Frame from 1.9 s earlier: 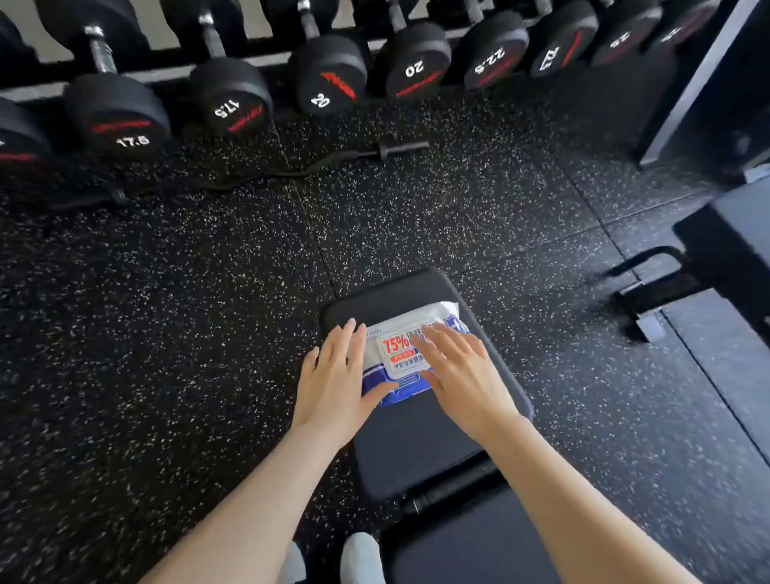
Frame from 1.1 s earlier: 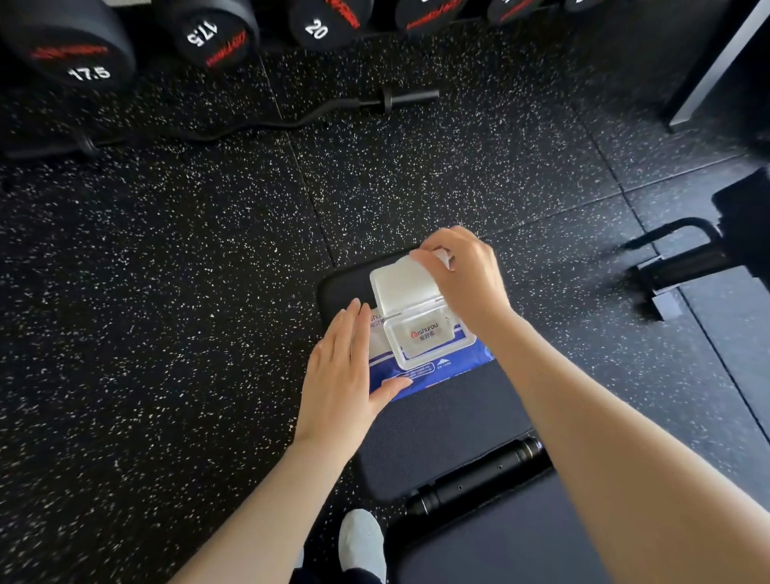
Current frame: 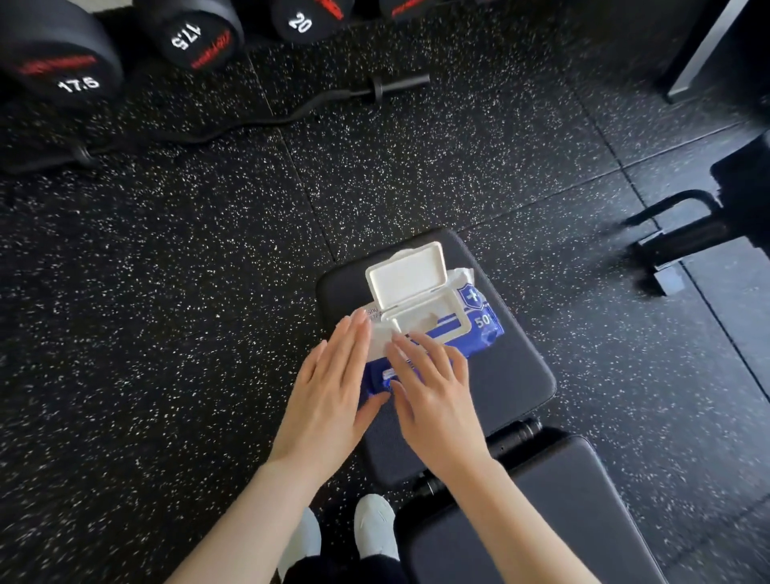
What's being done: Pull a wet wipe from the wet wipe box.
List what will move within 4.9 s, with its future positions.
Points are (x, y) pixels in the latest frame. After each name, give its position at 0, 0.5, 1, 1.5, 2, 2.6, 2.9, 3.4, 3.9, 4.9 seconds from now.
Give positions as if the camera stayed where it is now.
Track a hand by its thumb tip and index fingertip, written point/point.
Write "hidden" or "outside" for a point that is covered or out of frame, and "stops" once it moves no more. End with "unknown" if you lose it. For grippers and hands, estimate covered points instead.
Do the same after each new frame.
blue and white wet wipe pack with flip lid: (425, 329) (411, 333) (411, 334) (416, 333) (425, 332) (424, 328) (423, 330) (427, 333) (424, 328) (438, 394)
white wet wipe: hidden hidden (416, 323) (434, 316) (475, 313) (599, 325) (564, 340) (537, 345) (539, 360) hidden
left hand: (380, 386)/(358, 322) (387, 400)/(366, 341) (389, 395)/(367, 339) (391, 391)/(372, 330) (410, 385)/(389, 325) (463, 376)/(440, 317) (471, 375)/(442, 317) (405, 319)/(355, 251) (432, 388)/(413, 329) unknown
right hand: (401, 380)/(391, 346) (432, 320)/(427, 309) (447, 317)/(435, 316) (466, 307)/(465, 310) (556, 292)/(563, 295) (712, 296)/(730, 309) (662, 311)/(676, 322) (633, 315)/(648, 327) (630, 331)/(643, 345) unknown

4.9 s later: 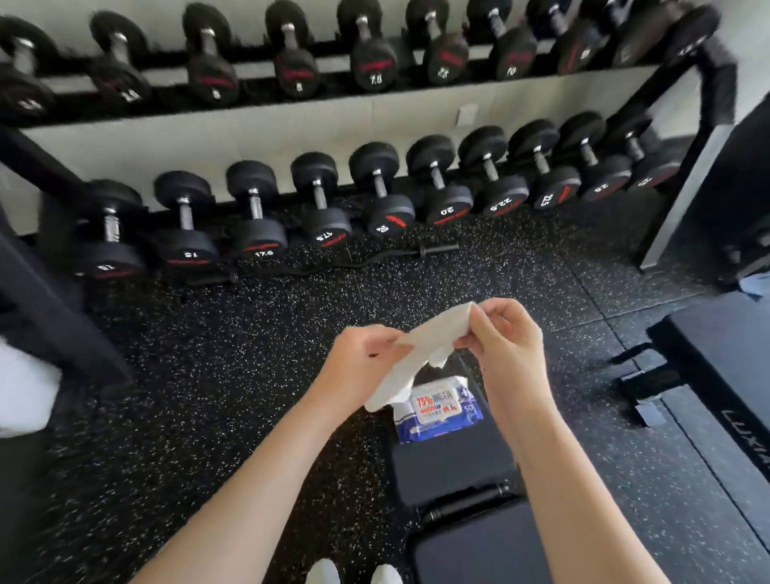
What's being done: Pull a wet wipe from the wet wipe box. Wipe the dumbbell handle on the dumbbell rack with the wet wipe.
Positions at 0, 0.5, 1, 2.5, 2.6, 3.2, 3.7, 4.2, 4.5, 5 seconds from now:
white wet wipe: (420, 347) (155, 261) outside outside outside outside outside outside outside (18, 41)
left hand: (416, 347)/(424, 347) (39, 102)/(131, 155) outside outside outside outside outside outside outside outside/(1, 76)
right hand: (469, 310)/(469, 312) (249, 146)/(217, 190) outside outside outside outside outside outside outside (18, 31)/(16, 25)

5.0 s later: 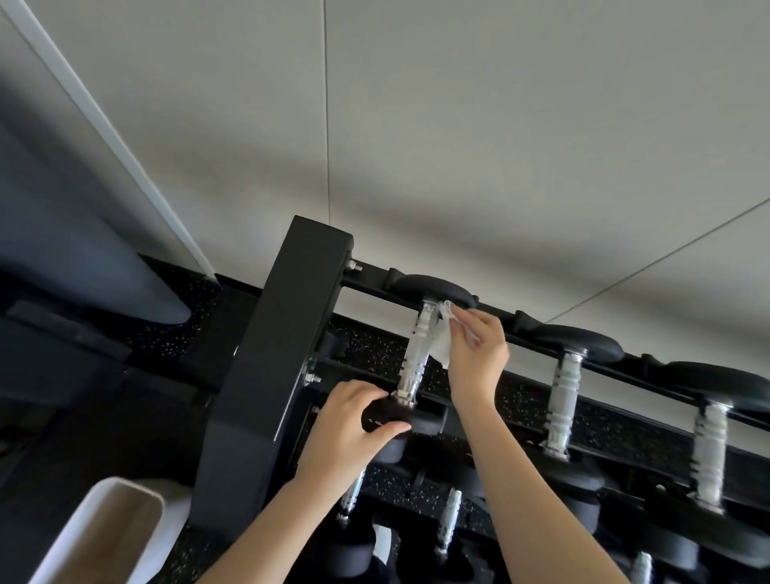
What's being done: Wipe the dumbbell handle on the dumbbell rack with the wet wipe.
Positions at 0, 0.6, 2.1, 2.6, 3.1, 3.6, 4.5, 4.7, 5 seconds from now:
white wet wipe: (442, 336) (427, 350) (426, 336) (416, 368) (419, 392) (397, 389) (414, 358) (422, 334) (420, 316)
left hand: (409, 423)/(391, 397) (403, 420)/(390, 396) (402, 423)/(393, 394) (405, 425)/(396, 395) (403, 422)/(394, 395) (393, 418)/(382, 393) (382, 417)/(377, 394) stops
right hand: (451, 319)/(451, 304) (426, 337)/(424, 323) (440, 326)/(439, 322) (427, 359)/(430, 349) (427, 394)/(420, 389) (397, 392)/(392, 387) (393, 339)/(398, 340) (406, 311)/(409, 309) (418, 309)/(418, 307)

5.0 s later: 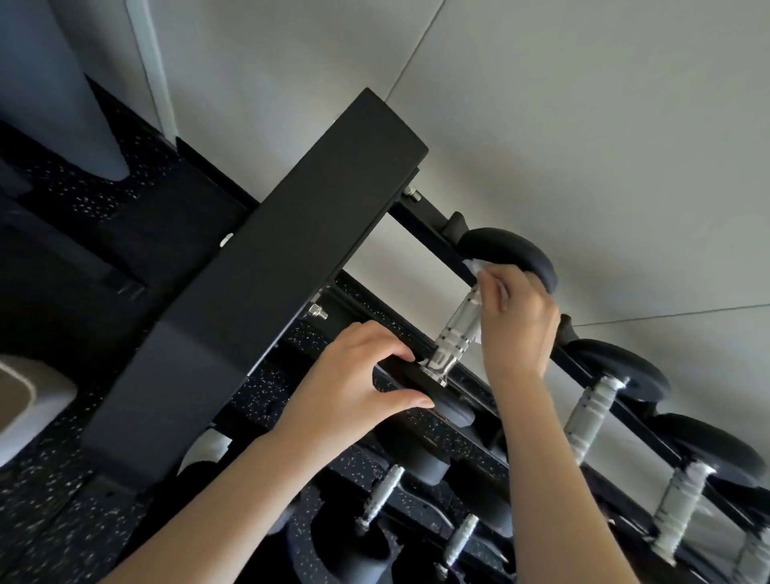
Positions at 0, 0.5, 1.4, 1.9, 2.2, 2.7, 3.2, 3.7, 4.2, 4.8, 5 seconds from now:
white wet wipe: (486, 284) (507, 304) (653, 447) (625, 393) (614, 395) (573, 468) (587, 472) (615, 403) (594, 395) (579, 440) (578, 451)
left hand: (435, 399)/(417, 363) (446, 405)/(425, 364) (602, 516)/(587, 467) (607, 525)/(563, 473) (602, 520)/(560, 474) (598, 521)/(563, 477) (596, 519)/(562, 478) (593, 518)/(565, 478) stops
right hand: (489, 274)/(485, 272) (519, 298)/(517, 292) (662, 445)/(665, 430) (627, 396)/(624, 392) (610, 397)/(610, 397) (575, 467)/(576, 469) (583, 469)/(587, 472) (610, 411)/(615, 410) (603, 399)/(609, 393) (588, 442)/(590, 435) (585, 449)/(588, 448)

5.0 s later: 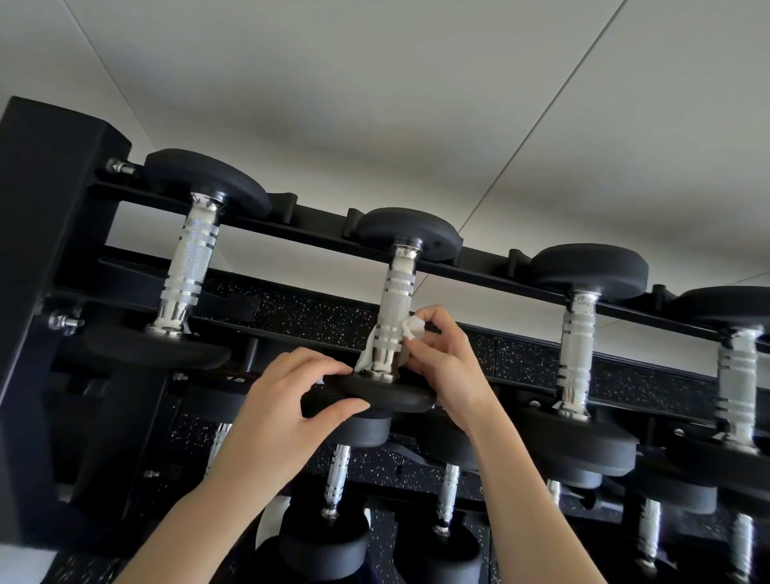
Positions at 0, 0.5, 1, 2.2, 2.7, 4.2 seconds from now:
white wet wipe: (395, 340) (399, 360) (386, 361) (381, 316) (389, 256) (680, 368)
left hand: (364, 403)/(359, 372) (364, 400)/(357, 373) (361, 401)/(354, 374) (338, 395)/(342, 372) (337, 396)/(343, 373) (640, 451)/(605, 396)
right hand: (401, 334)/(406, 331) (404, 367)/(403, 361) (383, 366)/(379, 359) (365, 296)/(373, 303) (384, 255)/(391, 260) (685, 357)/(681, 350)

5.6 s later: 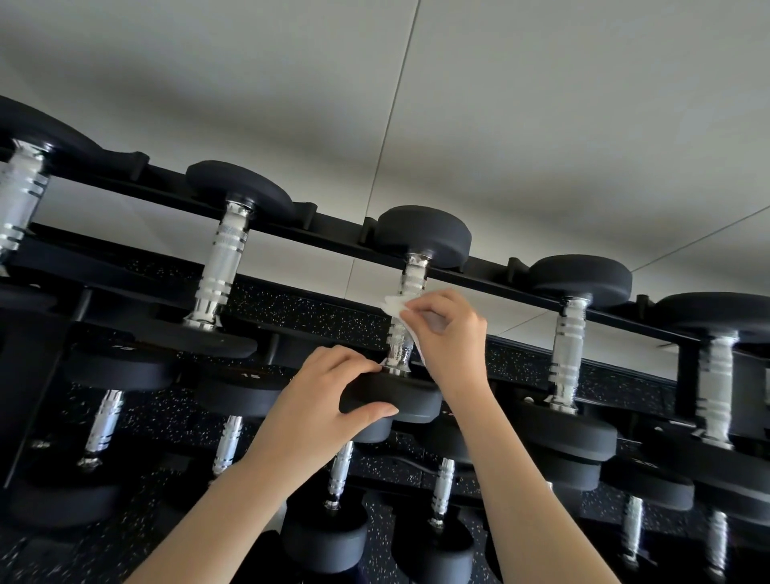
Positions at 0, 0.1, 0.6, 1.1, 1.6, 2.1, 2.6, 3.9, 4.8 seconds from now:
white wet wipe: (404, 315) (398, 328) (407, 359) (416, 351) (428, 292) (423, 290) (415, 326) (387, 352) (395, 310)
left hand: (399, 408)/(390, 367) (399, 408)/(388, 368) (398, 408)/(383, 375) (396, 405)/(383, 374) (398, 406)/(383, 373) (397, 405)/(386, 373) (399, 403)/(383, 373) (386, 403)/(377, 369) (385, 403)/(368, 370)
right hand: (404, 311)/(405, 310) (401, 326)/(401, 325) (402, 361)/(404, 357) (414, 347)/(415, 345) (431, 278)/(429, 276) (431, 275)/(433, 277) (420, 305)/(422, 309) (380, 355)/(374, 352) (374, 306)/(380, 303)

